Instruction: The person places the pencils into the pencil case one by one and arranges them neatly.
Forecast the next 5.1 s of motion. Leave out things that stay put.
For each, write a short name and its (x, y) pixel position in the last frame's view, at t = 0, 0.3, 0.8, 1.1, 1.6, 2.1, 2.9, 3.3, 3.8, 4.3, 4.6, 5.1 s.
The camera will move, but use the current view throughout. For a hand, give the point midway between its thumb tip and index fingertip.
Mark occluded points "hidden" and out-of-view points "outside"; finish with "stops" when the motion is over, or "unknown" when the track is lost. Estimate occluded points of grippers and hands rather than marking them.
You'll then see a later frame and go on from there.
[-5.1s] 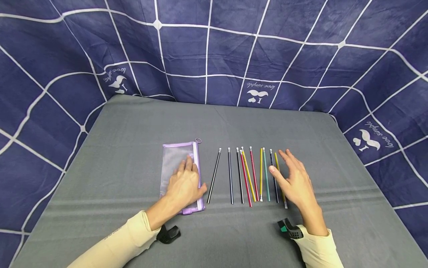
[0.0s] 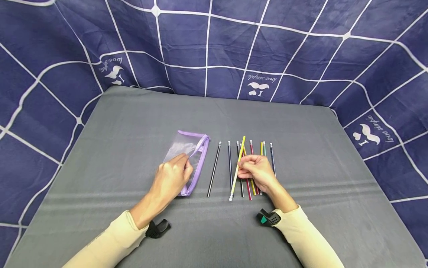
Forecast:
yellow pencil: (237, 168) (231, 170) (219, 170) (215, 170) (209, 168) (206, 167) (196, 164) hidden hidden hidden hidden hidden
right hand: (238, 166) (230, 168) (217, 168) (213, 166) (207, 166) (202, 164) (194, 158) (192, 157) (199, 155) (207, 153) (217, 153) (229, 151)

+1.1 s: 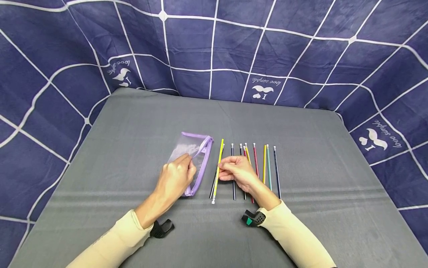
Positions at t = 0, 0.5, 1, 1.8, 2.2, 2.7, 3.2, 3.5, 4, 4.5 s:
yellow pencil: (218, 171) (212, 170) (209, 169) (200, 165) hidden hidden hidden hidden hidden hidden
right hand: (216, 168) (210, 167) (205, 165) (197, 159) (195, 158) (202, 156) (210, 155) (220, 155) (232, 153) (245, 154)

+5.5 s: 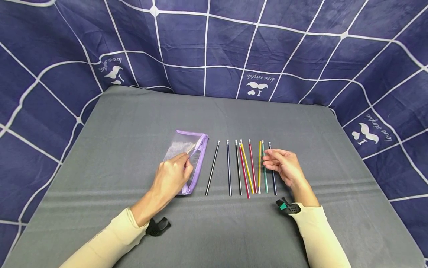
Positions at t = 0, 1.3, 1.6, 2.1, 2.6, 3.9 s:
dark blue pencil: (273, 168) (273, 168) (273, 169) (273, 170) (273, 169) (256, 160)
right hand: (266, 152) (272, 165) (272, 167) (273, 168) (274, 166) (257, 158)

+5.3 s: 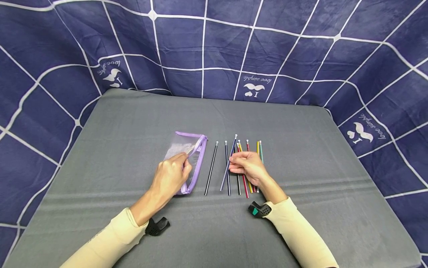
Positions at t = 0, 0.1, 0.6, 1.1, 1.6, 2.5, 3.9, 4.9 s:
dark blue pencil: (228, 162) (226, 163) (218, 164) (212, 168) (205, 169) (198, 166) hidden hidden
right hand: (228, 160) (226, 160) (217, 161) (209, 166) (201, 166) (195, 161) (193, 156) (208, 153)

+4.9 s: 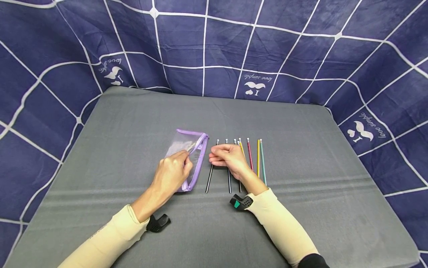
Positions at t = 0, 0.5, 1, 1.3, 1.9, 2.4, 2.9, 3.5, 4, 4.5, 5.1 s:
right hand: (209, 151) (215, 150) (227, 153) (237, 155) (248, 154) (258, 152) (264, 153) (262, 159) (262, 160) (263, 161) (266, 165)

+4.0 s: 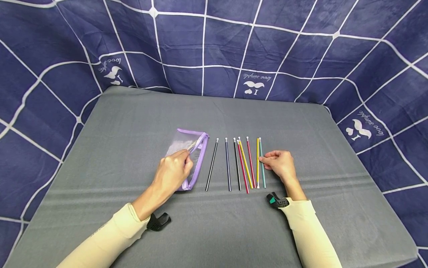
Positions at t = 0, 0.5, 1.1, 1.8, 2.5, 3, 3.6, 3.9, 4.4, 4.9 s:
teal pencil: (263, 162) (263, 163) (265, 166) (266, 165) (259, 163) (243, 166) (231, 168) (226, 168) (220, 166) (215, 166)
right hand: (262, 159) (262, 160) (265, 163) (267, 163) (259, 160) (243, 163) (231, 165) (225, 164) (218, 162) (213, 162)

